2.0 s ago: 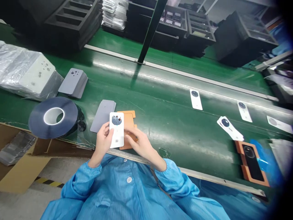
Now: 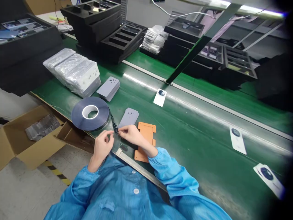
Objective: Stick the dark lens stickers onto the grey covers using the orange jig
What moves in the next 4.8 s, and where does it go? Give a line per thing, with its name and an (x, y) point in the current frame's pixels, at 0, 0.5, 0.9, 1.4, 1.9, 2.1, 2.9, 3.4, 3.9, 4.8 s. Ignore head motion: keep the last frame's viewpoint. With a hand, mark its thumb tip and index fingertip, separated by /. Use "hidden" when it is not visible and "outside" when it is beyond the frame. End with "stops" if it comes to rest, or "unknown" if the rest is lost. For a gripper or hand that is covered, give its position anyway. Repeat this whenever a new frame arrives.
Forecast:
dark round lens sticker: (115, 128) (111, 130) (114, 130) (146, 134) stops
left hand: (113, 135)/(115, 133) (109, 132)/(111, 130) (111, 132)/(110, 132) (139, 133)/(139, 133) (141, 137)/(144, 134) (142, 138)/(144, 133) (141, 130)/(139, 134) stops
right hand: (120, 133)/(117, 134) (120, 133)/(114, 132) (125, 130)/(122, 129) (153, 133)/(150, 130) (153, 132)/(150, 129) (153, 132)/(150, 129) (153, 133)/(150, 129) (154, 133)/(150, 129) (154, 132)/(150, 128) (156, 132)/(153, 127)

